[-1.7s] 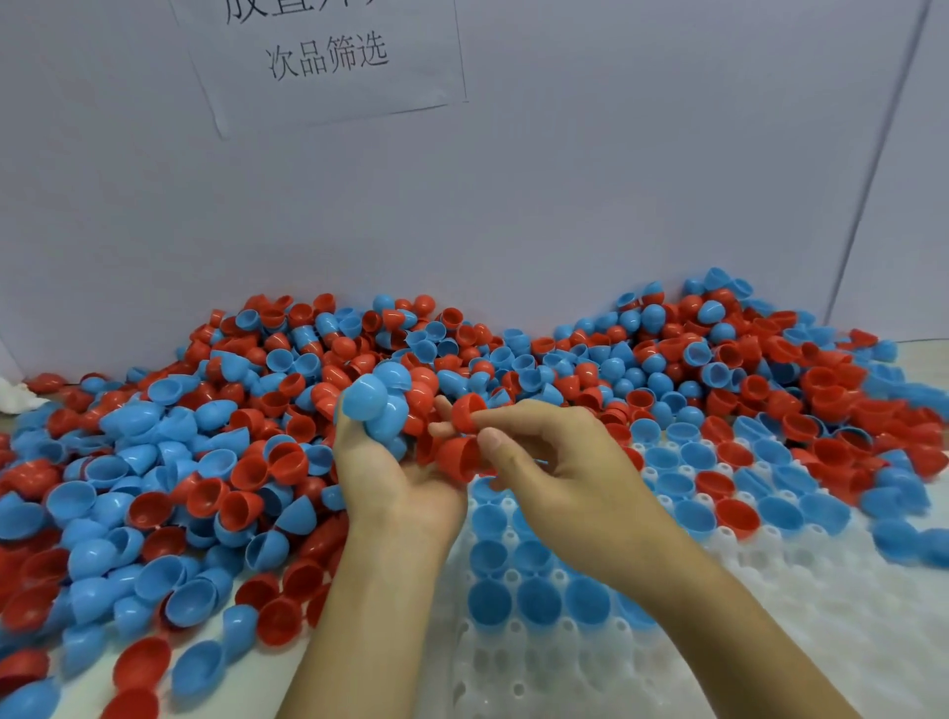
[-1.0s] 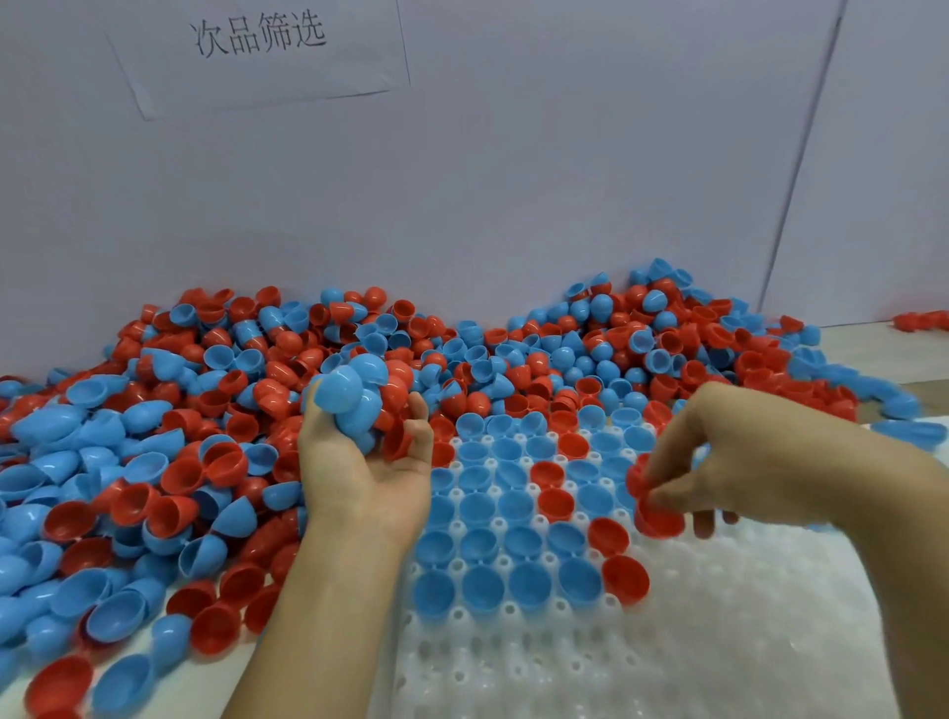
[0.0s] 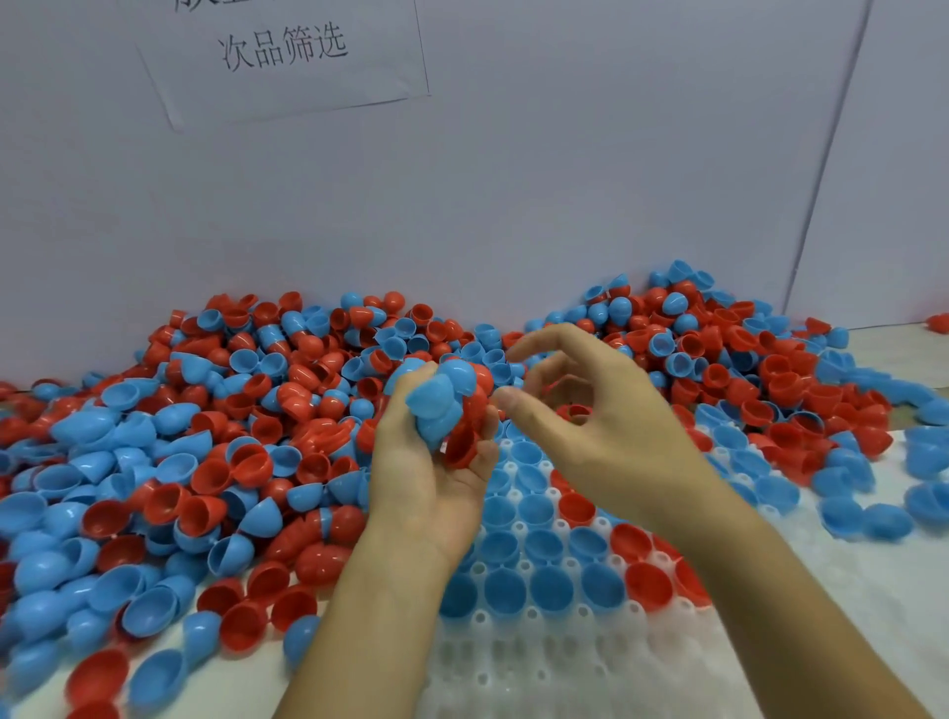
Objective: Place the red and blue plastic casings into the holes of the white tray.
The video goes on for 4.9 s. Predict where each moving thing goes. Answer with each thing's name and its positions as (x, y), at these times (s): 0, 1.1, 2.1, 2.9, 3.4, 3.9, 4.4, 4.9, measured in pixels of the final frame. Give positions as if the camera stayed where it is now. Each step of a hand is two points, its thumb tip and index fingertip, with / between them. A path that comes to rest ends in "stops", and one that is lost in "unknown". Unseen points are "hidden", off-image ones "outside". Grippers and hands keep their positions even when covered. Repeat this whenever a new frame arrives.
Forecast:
handful of red and blue casings: (446, 405) (418, 414) (394, 388) (436, 372) (380, 390) (394, 399) (373, 404) (324, 405)
blue plastic casing: hidden (459, 409) (462, 427) (481, 416) (492, 409) (495, 409) (752, 502) (738, 570)
left hand: (436, 365)/(463, 366) (437, 369)/(435, 370) (420, 356)/(374, 336) (487, 376)/(447, 319) (401, 362)/(362, 341) (408, 366)/(380, 358) (389, 363)/(367, 361) (332, 365)/(321, 367)
right hand: (494, 395)/(501, 367) (476, 391)/(472, 439) (491, 430)/(469, 420) (466, 457)/(459, 466) (500, 417)/(502, 428) (505, 412)/(501, 423) (721, 500)/(746, 504) (718, 559)/(697, 543)

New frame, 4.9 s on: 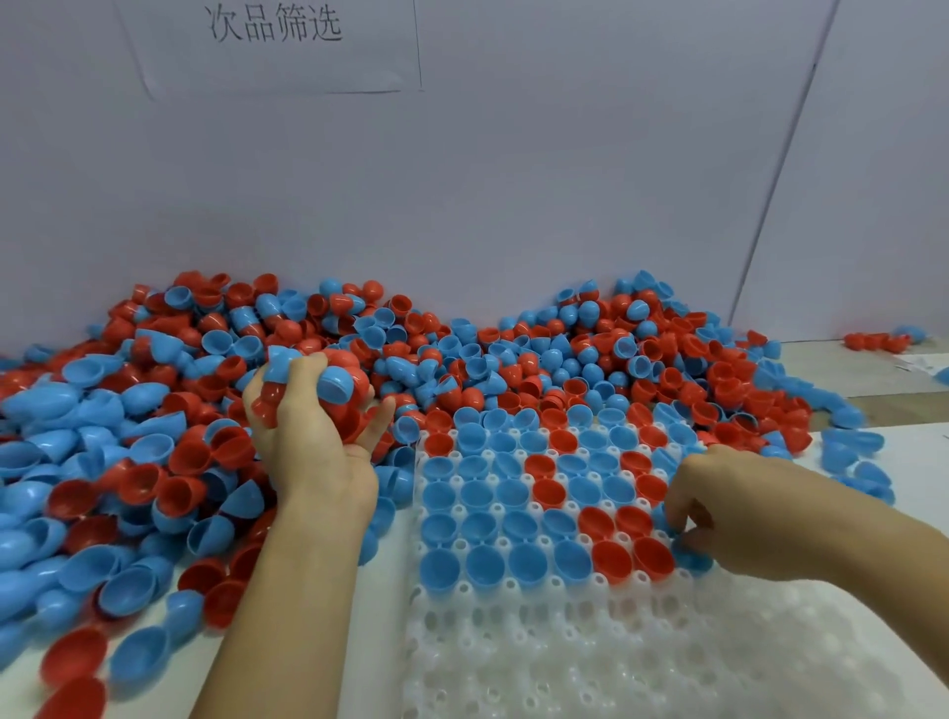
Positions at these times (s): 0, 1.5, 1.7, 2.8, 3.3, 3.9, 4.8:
handful of red and blue casings: (311, 390) (325, 398) (331, 399) (423, 404) (421, 399) (426, 395) (431, 399)
blue plastic half shell: hidden (381, 270) (52, 231) hidden hidden hidden hidden
blue plastic casing: hidden hidden hidden (452, 369) (455, 378) (616, 386) (722, 536)
left hand: (323, 351)/(308, 352) (342, 372)/(321, 363) (355, 372)/(330, 362) (426, 352)/(442, 359) (440, 364)/(426, 352) (445, 359)/(427, 346) (442, 353)/(435, 350)
right hand: (668, 538)/(650, 525) (415, 290)/(366, 244) (383, 318)/(329, 252) (490, 376)/(480, 376) (455, 382)/(453, 379) (612, 400)/(600, 384) (726, 510)/(683, 497)

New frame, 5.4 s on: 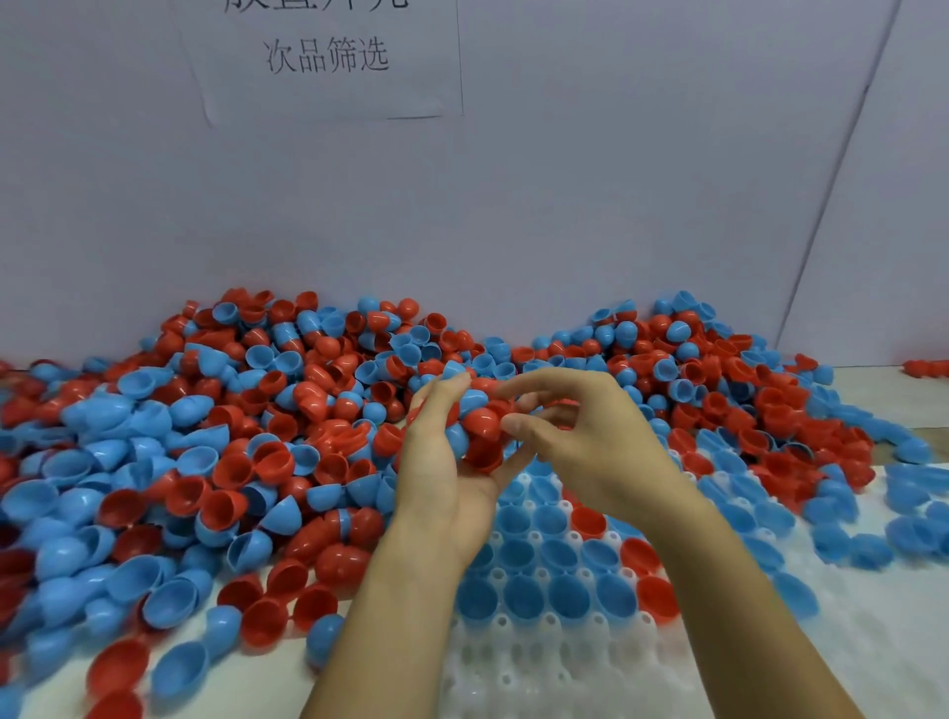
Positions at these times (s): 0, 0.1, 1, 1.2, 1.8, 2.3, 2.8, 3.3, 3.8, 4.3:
handful of red and blue casings: (467, 418) (477, 419) (490, 424) (509, 420) (491, 416) (483, 414) (481, 413) (459, 413) (480, 428) (467, 419)
red plastic casing: (504, 414) (514, 413) (541, 415) (562, 416) (858, 564) (825, 579) (817, 561) stops
red plastic casing: hidden hidden hidden hidden hidden hidden hidden (478, 415) (523, 400) (499, 385)
left hand: (482, 369)/(489, 376) (487, 370)/(496, 376) (520, 396)/(512, 385) (544, 393)/(534, 383) (499, 377)/(494, 373) (493, 374)/(487, 372) (489, 373)/(487, 367) (462, 357)/(488, 369) (495, 374)/(491, 378) (483, 387)/(487, 382)
right hand: (501, 416)/(492, 395) (522, 406)/(510, 394) (536, 422)/(520, 405) (560, 411)/(543, 396) (836, 551)/(816, 546) (801, 582)/(766, 544) (820, 537)/(768, 496) (484, 415)/(474, 397) (551, 386)/(546, 381) (528, 384)/(533, 365)

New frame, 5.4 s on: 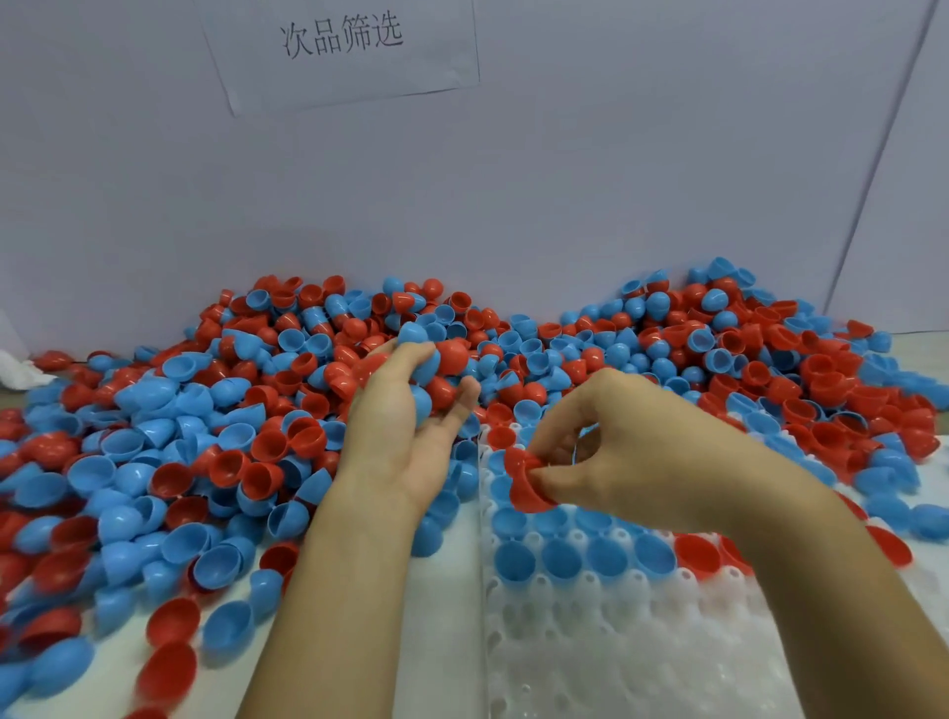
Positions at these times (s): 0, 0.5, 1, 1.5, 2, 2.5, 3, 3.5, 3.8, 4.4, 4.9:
handful of red and blue casings: (427, 372) (440, 374) (453, 375) (511, 386) (502, 381) (489, 398) (493, 389) (489, 381) (464, 408) (452, 432) (474, 421)
red plastic casing: (526, 479) (527, 558) (527, 645) stops
red plastic casing: hidden hidden hidden (544, 394) (567, 379) (547, 372) (535, 382) (538, 395) (557, 458) (582, 648) (582, 643)

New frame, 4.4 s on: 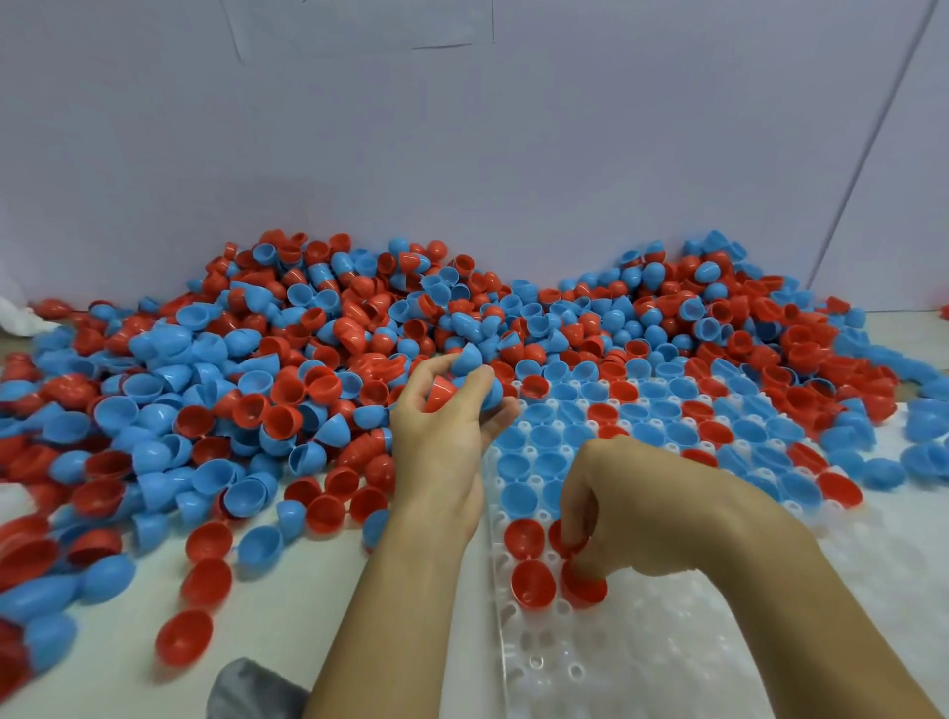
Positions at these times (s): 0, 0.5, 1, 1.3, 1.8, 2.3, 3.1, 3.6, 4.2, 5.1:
handful of red and blue casings: (464, 381) (484, 372) (501, 373) (492, 367) (488, 372) (511, 376) (487, 375) (480, 384) (482, 393) (508, 392)
blue plastic half shell: hidden (506, 383) (556, 365) (557, 362) (650, 323) hidden hidden hidden hidden hidden
blue plastic casing: hidden hidden hidden hidden hidden (536, 362) (530, 345) (586, 343) (623, 564) (612, 518)
left hand: (494, 371)/(482, 359) (510, 358)/(503, 349) (529, 353)/(534, 341) (524, 352)/(520, 340) (521, 365)/(515, 358) (553, 371)/(548, 346) (537, 362)/(520, 345) (534, 368)/(530, 361) (489, 373)/(509, 368) (518, 380)/(515, 358)
right hand: (569, 568)/(577, 559) (531, 351)/(522, 359) (567, 359)/(562, 328) (566, 352)/(559, 346) (663, 335)/(646, 303) (552, 349)/(537, 344) (576, 338)/(567, 325) (588, 344)/(576, 341) (612, 562)/(598, 541) (601, 519)/(601, 506)

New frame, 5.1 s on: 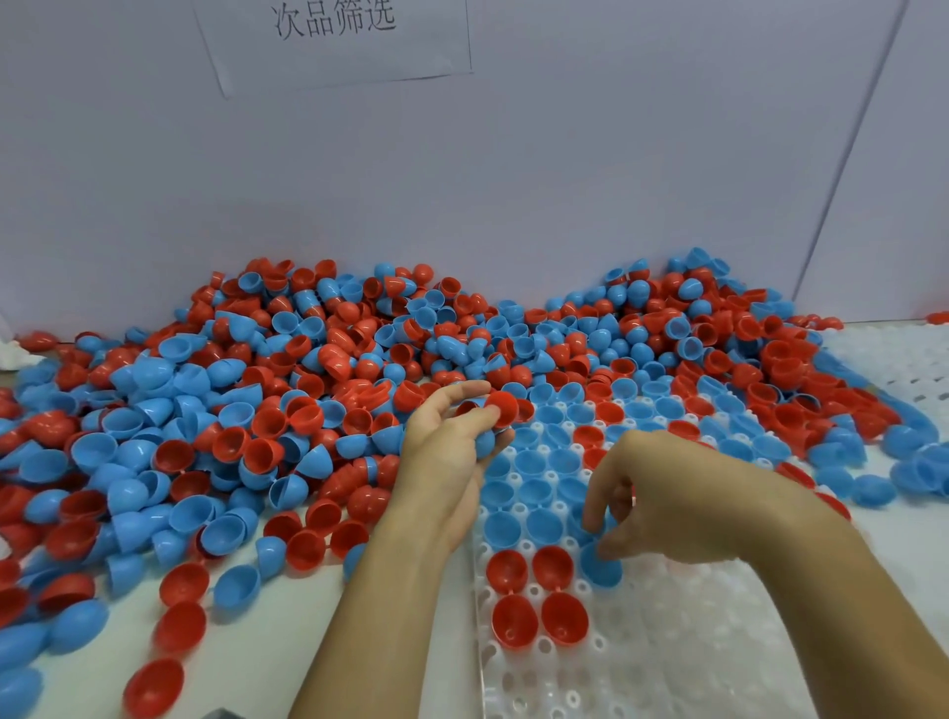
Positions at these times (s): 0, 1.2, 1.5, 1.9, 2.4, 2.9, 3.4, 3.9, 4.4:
blue plastic casing: (595, 549) (610, 594) stops
red plastic casing: hidden hidden hidden (516, 412) (537, 399) (518, 376) (561, 408) (595, 381) (571, 390)
blue plastic casing: hidden hidden hidden (505, 444) (544, 431) (541, 395) (540, 419) (498, 390) (498, 402)
left hand: (498, 407)/(495, 385) (494, 404)/(488, 386) (483, 396)/(493, 383) (501, 405)/(505, 382) (538, 403)/(535, 393) (526, 384)/(514, 371) (579, 447)/(569, 395) (530, 400)/(518, 362) (488, 390)/(521, 374)
right hand: (585, 548)/(584, 536) (596, 584)/(600, 580) (601, 580)/(584, 570) (521, 404)/(517, 396) (554, 384)/(555, 381) (535, 394)/(536, 375) (547, 411)/(541, 396) (586, 369)/(578, 369) (571, 385)/(563, 382)

